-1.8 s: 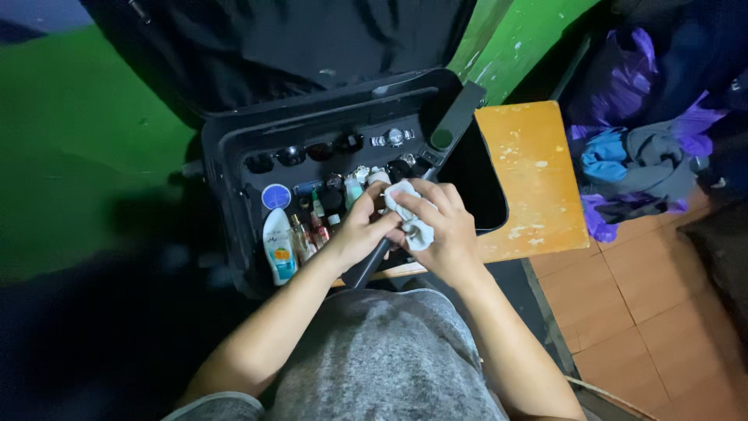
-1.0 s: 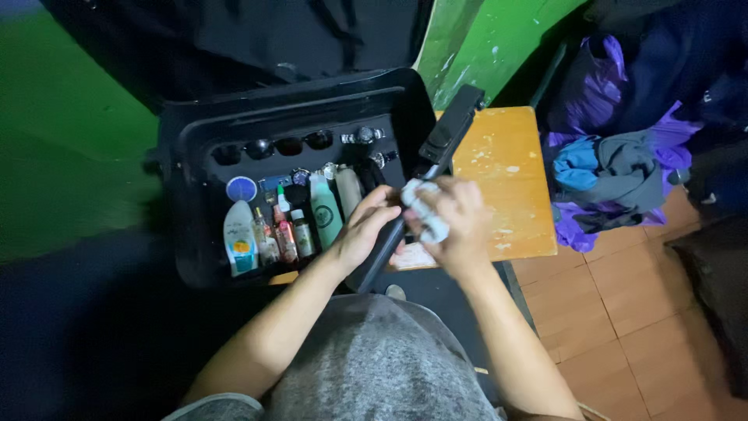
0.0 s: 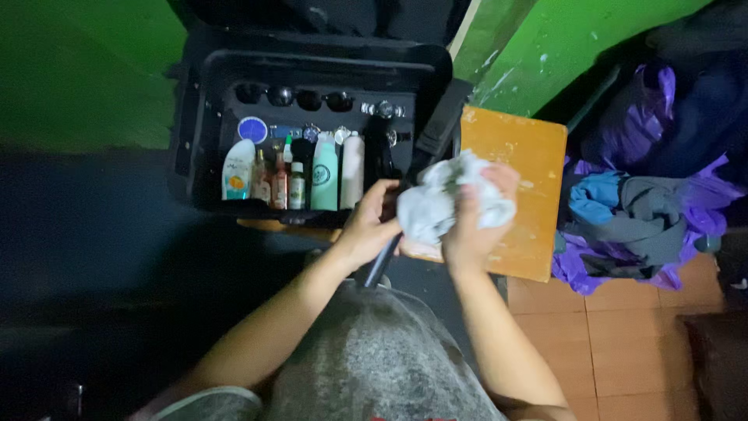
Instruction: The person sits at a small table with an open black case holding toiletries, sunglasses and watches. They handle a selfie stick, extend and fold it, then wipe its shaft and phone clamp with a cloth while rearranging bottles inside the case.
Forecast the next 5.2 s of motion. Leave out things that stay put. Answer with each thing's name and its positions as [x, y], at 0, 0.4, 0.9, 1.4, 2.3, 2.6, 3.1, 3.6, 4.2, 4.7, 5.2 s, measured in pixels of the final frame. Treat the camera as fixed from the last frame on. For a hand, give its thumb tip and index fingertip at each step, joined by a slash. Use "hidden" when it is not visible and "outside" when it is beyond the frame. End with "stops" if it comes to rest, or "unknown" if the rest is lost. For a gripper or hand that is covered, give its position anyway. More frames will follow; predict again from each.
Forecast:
black selfie stick: [417, 181] [412, 162] [413, 142] [403, 143] [408, 143] [423, 147] [431, 134] [420, 140] [413, 139] [362, 116] [341, 113]
white cloth: [450, 199] [408, 193] [436, 171] [396, 176] [417, 171] [426, 177] [413, 210] [421, 200] [440, 148] [387, 142] [413, 90]
left hand: [411, 221]/[404, 191] [400, 209]/[396, 175] [396, 185]/[403, 165] [370, 194]/[380, 139] [388, 182]/[399, 161] [382, 145]/[407, 170] [416, 157]/[428, 144] [400, 160]/[410, 148] [405, 182]/[401, 141] [341, 160]/[341, 113] [310, 152]/[324, 111]
right hand: [460, 189]/[479, 173] [384, 209]/[406, 172] [411, 178]/[436, 153] [385, 188]/[403, 157] [403, 180]/[420, 155] [404, 181]/[424, 158] [404, 220]/[418, 191] [414, 211]/[420, 181] [421, 151]/[438, 129] [384, 135]/[394, 115] [402, 99]/[410, 77]

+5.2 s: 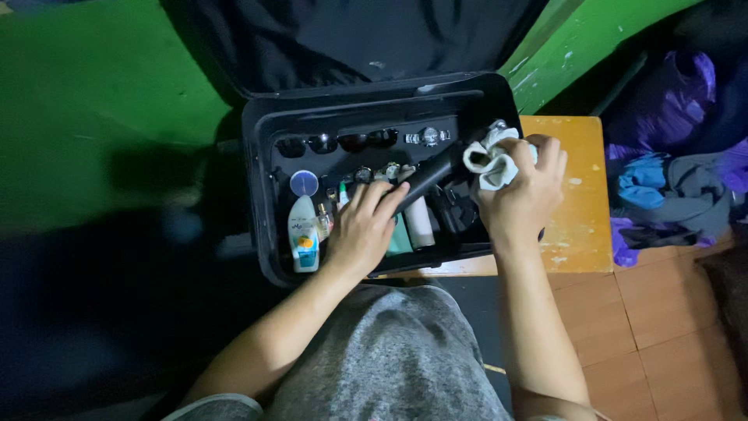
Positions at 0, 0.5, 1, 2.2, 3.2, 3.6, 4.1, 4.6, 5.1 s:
black selfie stick: [418, 182] [422, 182] [440, 179] [491, 182] [454, 199] [467, 200] [465, 202] [461, 198] [451, 190]
white cloth: [497, 159] [417, 206] [465, 199] [522, 256] [467, 266] [478, 243] [501, 248] [469, 247] [472, 228]
left hand: [392, 220]/[404, 184] [388, 220]/[399, 186] [434, 213]/[441, 190] [483, 205]/[483, 190] [438, 220]/[446, 211] [452, 226]/[456, 216] [461, 223]/[457, 204] [462, 236]/[447, 210] [440, 217]/[443, 206]
right hand: [484, 166]/[494, 149] [421, 217]/[422, 193] [450, 204]/[464, 188] [504, 261]/[517, 244] [458, 269]/[467, 253] [458, 275]/[481, 234] [491, 258]/[505, 239] [445, 272]/[468, 215] [458, 245]/[472, 212]

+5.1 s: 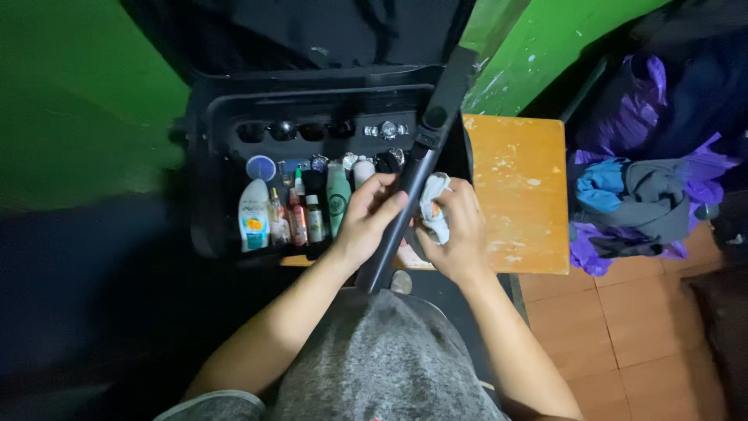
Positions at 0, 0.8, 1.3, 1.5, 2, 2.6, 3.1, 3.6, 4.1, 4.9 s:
black selfie stick: [415, 172] [410, 186] [403, 181] [411, 183] [427, 178] [467, 208] [464, 215] [443, 211] [432, 195] [398, 189]
white cloth: [434, 208] [417, 200] [410, 209] [428, 196] [426, 215] [528, 206] [544, 176] [467, 206] [452, 188] [420, 227]
left hand: [403, 198]/[408, 188] [390, 207]/[395, 200] [390, 194]/[393, 193] [391, 189]/[402, 193] [407, 188]/[416, 177] [449, 227]/[461, 200] [453, 243]/[454, 207] [428, 234]/[429, 197] [411, 203]/[413, 187] [397, 193]/[401, 209]
right hand: [421, 226]/[433, 192] [400, 211]/[422, 185] [396, 219]/[411, 191] [399, 206]/[429, 170] [409, 225]/[430, 196] [512, 208]/[533, 183] [522, 197]/[536, 166] [470, 215]/[473, 180] [434, 203]/[446, 175] [399, 239]/[412, 214]

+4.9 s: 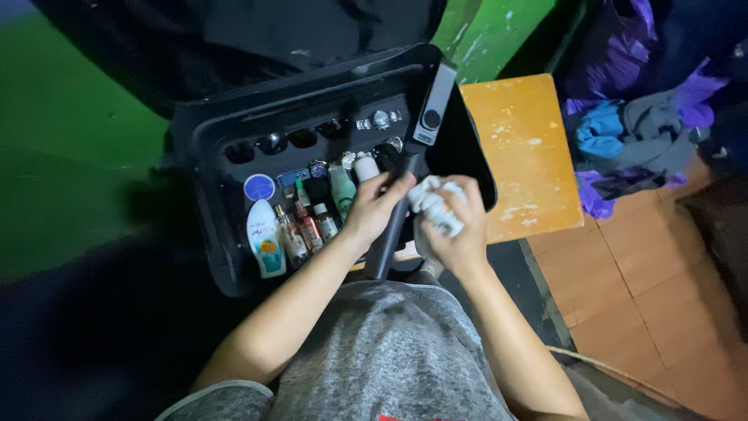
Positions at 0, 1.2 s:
black selfie stick: [408, 173] [454, 158]
white cloth: [437, 207] [504, 168]
left hand: [408, 177]/[413, 192] [457, 187]/[436, 154]
right hand: [419, 223]/[427, 195] [493, 182]/[509, 157]

